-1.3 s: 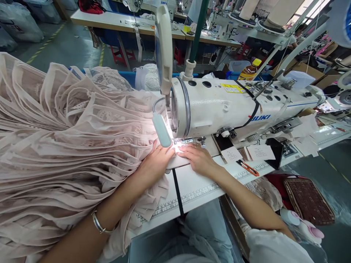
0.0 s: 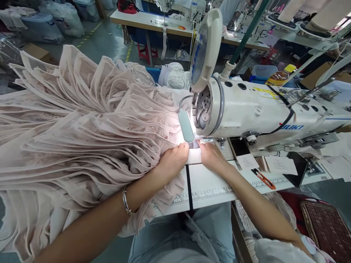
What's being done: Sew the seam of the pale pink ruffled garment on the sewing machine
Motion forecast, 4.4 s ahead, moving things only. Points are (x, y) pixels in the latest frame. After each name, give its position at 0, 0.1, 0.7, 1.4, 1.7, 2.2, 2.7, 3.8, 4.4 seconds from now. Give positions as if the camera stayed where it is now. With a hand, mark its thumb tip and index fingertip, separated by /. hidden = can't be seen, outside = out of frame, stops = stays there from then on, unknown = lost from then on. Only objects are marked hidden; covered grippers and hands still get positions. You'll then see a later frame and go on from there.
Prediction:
left hand: (179, 151)/(183, 152) (178, 151)/(183, 151) (180, 144)/(183, 142) (181, 152)/(183, 159) (184, 154)/(185, 159) (182, 153)/(185, 158) (183, 154)/(186, 155) (182, 157)/(192, 153) (184, 158)/(192, 151)
right hand: (202, 150)/(195, 145) (202, 149)/(195, 146) (207, 152)/(194, 144) (203, 151)/(193, 143) (199, 149)/(193, 143) (201, 148)/(193, 143) (210, 147)/(198, 142) (212, 144)/(210, 143) (199, 150)/(198, 151)

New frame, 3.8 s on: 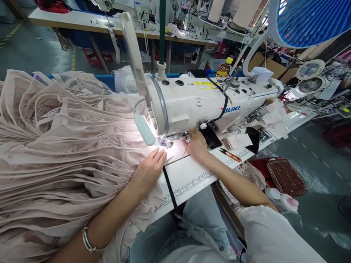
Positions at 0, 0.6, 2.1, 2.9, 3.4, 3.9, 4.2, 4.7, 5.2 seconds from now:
pale pink ruffled garment: (154, 152) (151, 153) (153, 155) (152, 153) (152, 152) (161, 155) (164, 155) stops
left hand: (156, 161)/(166, 153) (159, 161)/(166, 152) (166, 162)/(171, 151) (164, 157)/(169, 149) (163, 157)/(169, 147) (154, 153)/(158, 155) (157, 153)/(160, 154) (162, 155)/(164, 157) (163, 155)/(165, 157)
right hand: (183, 140)/(182, 139) (172, 149)/(172, 150) (177, 148)/(165, 146) (178, 148)/(164, 145) (179, 147)/(164, 144) (177, 149)/(167, 151) (178, 149)/(166, 150) (179, 147)/(169, 151) (178, 148)/(170, 152)

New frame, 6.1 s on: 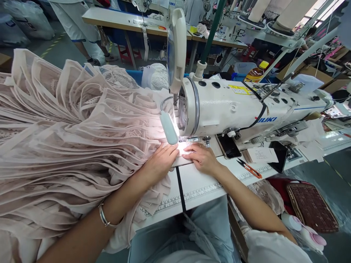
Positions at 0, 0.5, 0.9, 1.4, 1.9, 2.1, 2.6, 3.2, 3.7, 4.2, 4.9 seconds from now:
left hand: (173, 156)/(178, 155) (169, 154)/(178, 152) (174, 151)/(178, 150) (177, 150)/(178, 145) (174, 148)/(174, 150) (178, 148)/(176, 146) stops
right hand: (192, 154)/(183, 158) (192, 153)/(182, 154) (192, 152)/(181, 151) (192, 151)/(179, 146) (190, 149)/(182, 145) (191, 148)/(182, 148) (195, 150)/(182, 146) (194, 151)/(181, 144) stops

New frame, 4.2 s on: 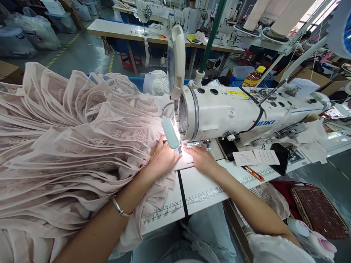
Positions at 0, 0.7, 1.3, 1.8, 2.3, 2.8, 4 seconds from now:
pale pink ruffled garment: hidden hidden hidden hidden (151, 181) (171, 166) (178, 161)
left hand: (179, 153)/(179, 146) (179, 153)/(179, 147) (178, 153)/(178, 147) (163, 149)/(168, 148) (151, 219)/(151, 225) (166, 180)/(180, 170) (177, 168)/(174, 173)
right hand: (195, 155)/(182, 149) (192, 154)/(182, 147) (193, 153)/(182, 147) (196, 152)/(188, 150) (163, 189)/(163, 178) (188, 165)/(190, 160) (199, 162)/(192, 163)

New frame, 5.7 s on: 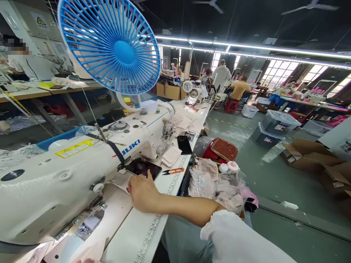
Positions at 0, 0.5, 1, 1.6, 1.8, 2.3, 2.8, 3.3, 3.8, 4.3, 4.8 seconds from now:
pale pink ruffled garment: hidden (96, 241) (91, 247) (88, 253) (90, 259) (92, 256) (102, 244) (104, 237) (103, 235) (103, 235) (100, 238)
right hand: (127, 189)/(128, 186) (110, 224)/(111, 225) (111, 219)/(108, 220) (97, 225)/(100, 229) (97, 225)/(101, 228) (95, 230)/(99, 234) (101, 228)/(92, 232) (110, 218)/(95, 228) (106, 223)/(95, 229) (109, 216)/(94, 227) (110, 219)/(96, 227)

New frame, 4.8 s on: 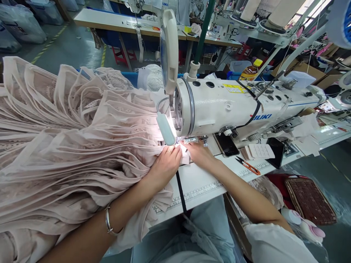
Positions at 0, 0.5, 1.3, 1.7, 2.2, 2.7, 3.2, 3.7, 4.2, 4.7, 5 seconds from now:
left hand: (176, 156)/(180, 151) (171, 154)/(173, 153) (176, 154)/(175, 158) (175, 155)/(175, 158) (168, 157)/(177, 156) (167, 155)/(177, 154) (171, 151)/(177, 148) (172, 152)/(171, 157) (161, 152)/(167, 152) (168, 147)/(169, 144) (164, 149)/(168, 147)
right hand: (189, 150)/(180, 147) (191, 151)/(179, 150) (192, 150)/(183, 154) (192, 150)/(182, 153) (189, 155)/(181, 159) (190, 154)/(179, 155) (190, 153)/(178, 151) (189, 151)/(177, 147) (190, 149)/(183, 146) (192, 150)/(181, 145) (192, 151)/(180, 145)

